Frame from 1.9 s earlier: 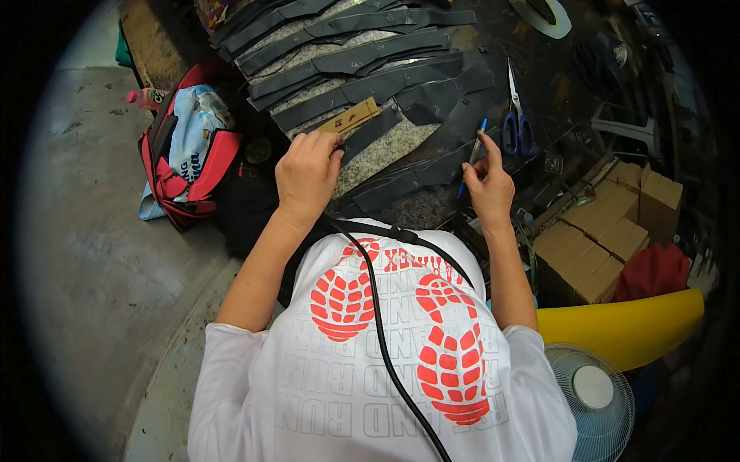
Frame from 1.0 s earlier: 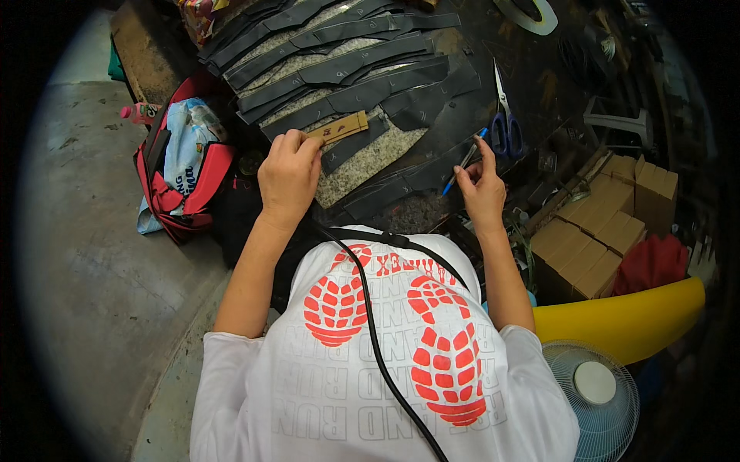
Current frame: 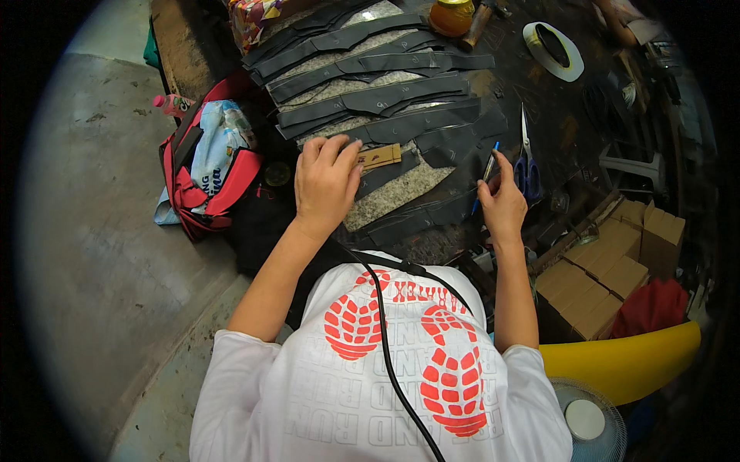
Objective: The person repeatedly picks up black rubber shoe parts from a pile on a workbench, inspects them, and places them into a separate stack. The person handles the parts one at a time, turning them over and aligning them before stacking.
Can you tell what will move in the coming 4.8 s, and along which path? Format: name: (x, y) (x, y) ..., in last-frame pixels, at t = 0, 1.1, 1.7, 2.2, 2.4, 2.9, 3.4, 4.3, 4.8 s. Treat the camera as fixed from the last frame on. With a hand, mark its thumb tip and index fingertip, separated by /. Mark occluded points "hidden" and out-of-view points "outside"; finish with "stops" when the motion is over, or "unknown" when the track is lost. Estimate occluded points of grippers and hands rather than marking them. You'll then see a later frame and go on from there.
brown cardboard template: (365, 159) (365, 159) (365, 159) (367, 166) (365, 167) (311, 145) (365, 195) stops
left hand: (358, 167)/(358, 148) (360, 150)/(372, 139) (368, 143)/(368, 130) (362, 178)/(364, 160) (359, 172)/(358, 161) (299, 147)/(300, 137) (360, 193)/(367, 186) (345, 187)/(347, 178) (365, 166)/(369, 146)
right hand: (481, 185)/(496, 152) (440, 128)/(440, 86) (466, 139)/(466, 103) (470, 168)/(470, 137) (468, 168)/(469, 137) (455, 175)/(455, 142) (471, 178)/(473, 148) (475, 182)/(478, 153) (491, 179)/(501, 157)

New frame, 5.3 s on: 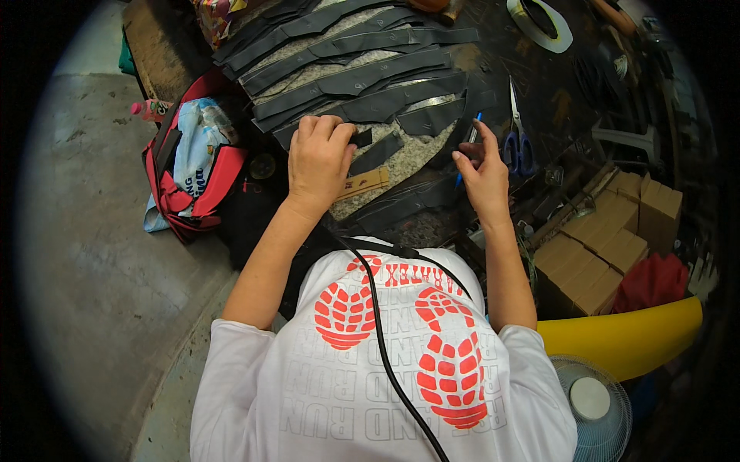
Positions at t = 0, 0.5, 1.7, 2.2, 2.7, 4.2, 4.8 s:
short black rubber strip: (354, 139) (323, 123) (363, 171) (374, 167) (368, 176) (351, 161) (331, 175)
left hand: (351, 147)/(351, 131) (326, 123)/(326, 109) (356, 145)/(368, 135) (365, 171)/(371, 159) (367, 175)/(366, 188) (361, 166)/(362, 148) (326, 133)/(337, 135)
right hand: (456, 153)/(476, 122) (456, 153)/(478, 123) (444, 152)/(469, 112) (441, 165)/(475, 113) (445, 159)/(483, 109) (467, 162)/(494, 118) (397, 186)/(414, 126)

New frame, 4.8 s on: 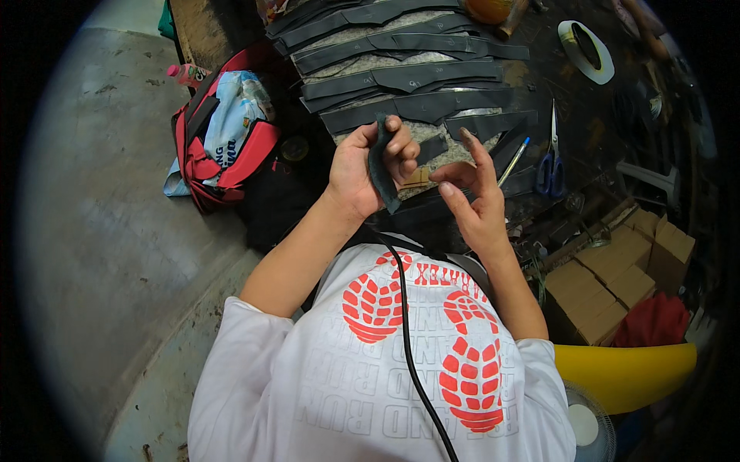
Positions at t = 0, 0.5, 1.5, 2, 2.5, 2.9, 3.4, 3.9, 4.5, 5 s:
brown cardboard template: (405, 179) (405, 179) (405, 179) (405, 179) (405, 179) (405, 179) (414, 180) (422, 163) (410, 156) (415, 140)
blue ballpoint pen: (509, 167) (509, 167) (509, 167) (509, 167) (509, 167) (509, 167) (518, 171) (530, 160) (440, 146) (496, 140)
short black rubber strip: (380, 165) (384, 164) (409, 148) (401, 137) (413, 132) (413, 135) (407, 130) stops
short black rubber strip: (428, 150) (428, 150) (428, 150) (428, 150) (428, 150) (428, 150) (428, 150) (431, 148) (422, 161) (413, 172)
left hand: (375, 123)/(388, 127) (380, 122)/(384, 128) (370, 156)/(365, 158) (370, 159)/(370, 147) (412, 162)/(425, 134) (399, 162)/(407, 143) (401, 190)/(408, 170) (413, 170)/(419, 148) (403, 169)/(406, 146) (406, 154)/(413, 133)
right hand: (438, 188)/(462, 132) (409, 202)/(422, 162) (452, 147)/(478, 107) (489, 145)/(513, 110) (493, 177)/(511, 145) (508, 184)/(524, 159) (512, 179)/(514, 164) (517, 179)/(540, 159) (458, 166)/(457, 120) (476, 146)/(482, 126)

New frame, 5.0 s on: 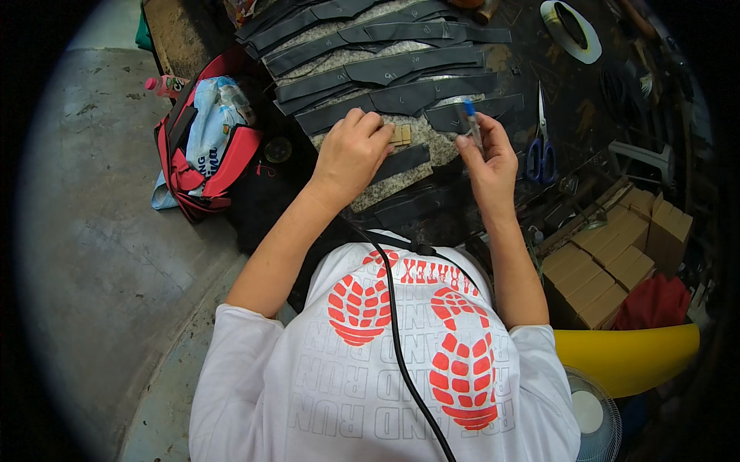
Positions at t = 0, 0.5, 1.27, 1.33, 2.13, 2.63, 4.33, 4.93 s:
blue ballpoint pen: (475, 131) (472, 138) (421, 156) (445, 138) (506, 115) (522, 129) (517, 134) (517, 134)
left hand: (387, 149)/(393, 127) (389, 147)/(399, 132) (390, 153)/(396, 138) (392, 152)/(396, 138) (387, 144)/(392, 128) (355, 40)/(363, 33) outside (390, 148)/(391, 137)
right hand: (459, 136)/(464, 114) (441, 132)/(444, 110) (405, 146)/(401, 132) (412, 136)/(412, 117) (476, 113)/(474, 89) (510, 140)/(542, 116) (504, 1)/outside (430, 141)/(410, 124)

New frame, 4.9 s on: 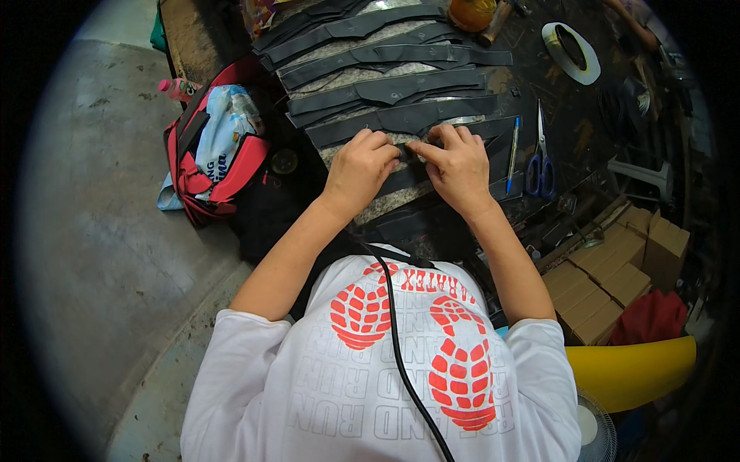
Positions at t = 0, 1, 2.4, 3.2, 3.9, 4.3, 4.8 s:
short black rubber strip: (387, 154) (393, 141) (371, 153) stops
short black rubber strip: (399, 180) (399, 180) (416, 174) (405, 188) stops
long black rubber shoe piece: (483, 167) (483, 167) (480, 166) (466, 162) (463, 165) stops
left hand: (394, 164)/(396, 154) (397, 158)/(400, 144) (412, 181)/(413, 164) (420, 180)/(422, 170) (422, 181)/(426, 174) stops
right hand: (432, 159)/(414, 143) (512, 182)/(532, 151) (467, 178)/(480, 156) (451, 173)/(465, 156) stops

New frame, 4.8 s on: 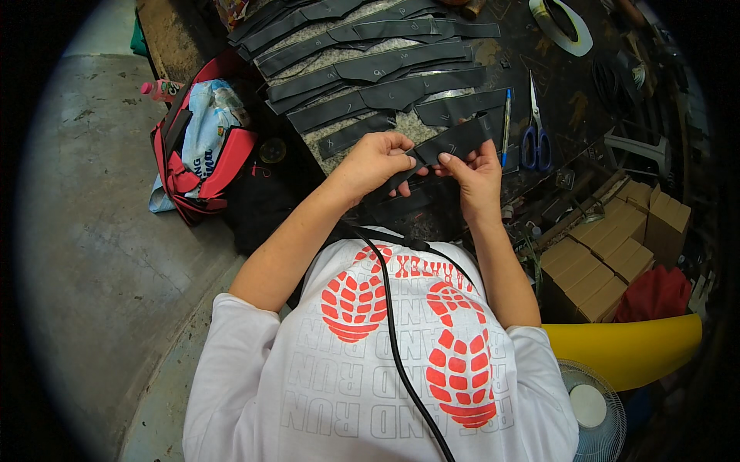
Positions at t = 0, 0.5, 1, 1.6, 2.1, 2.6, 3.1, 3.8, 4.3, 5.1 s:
short black rubber strip: (395, 173) (396, 173) (397, 174) (397, 174) (398, 174) (398, 174) (403, 174) (409, 171) (396, 150) (431, 155)
long black rubber shoe piece: (452, 141) (454, 141) (452, 142) (454, 142) (459, 141) (454, 142) (455, 142) (460, 140) (460, 146) (484, 160)
left hand: (414, 161)/(417, 154) (414, 161)/(417, 153) (416, 163)/(419, 154) (416, 162)/(420, 155) (414, 162)/(419, 155) (415, 161)/(420, 154) (422, 151)/(422, 158) (423, 148)/(424, 157) (406, 149)/(397, 152) (426, 152)/(428, 147)
right hand: (442, 153)/(456, 128) (442, 153)/(459, 128) (440, 155)/(456, 128) (441, 156)/(457, 127) (445, 153)/(463, 126) (441, 155)/(457, 130) (437, 157)/(458, 131) (434, 156)/(460, 126) (467, 150)/(484, 126) (445, 167)/(448, 154)

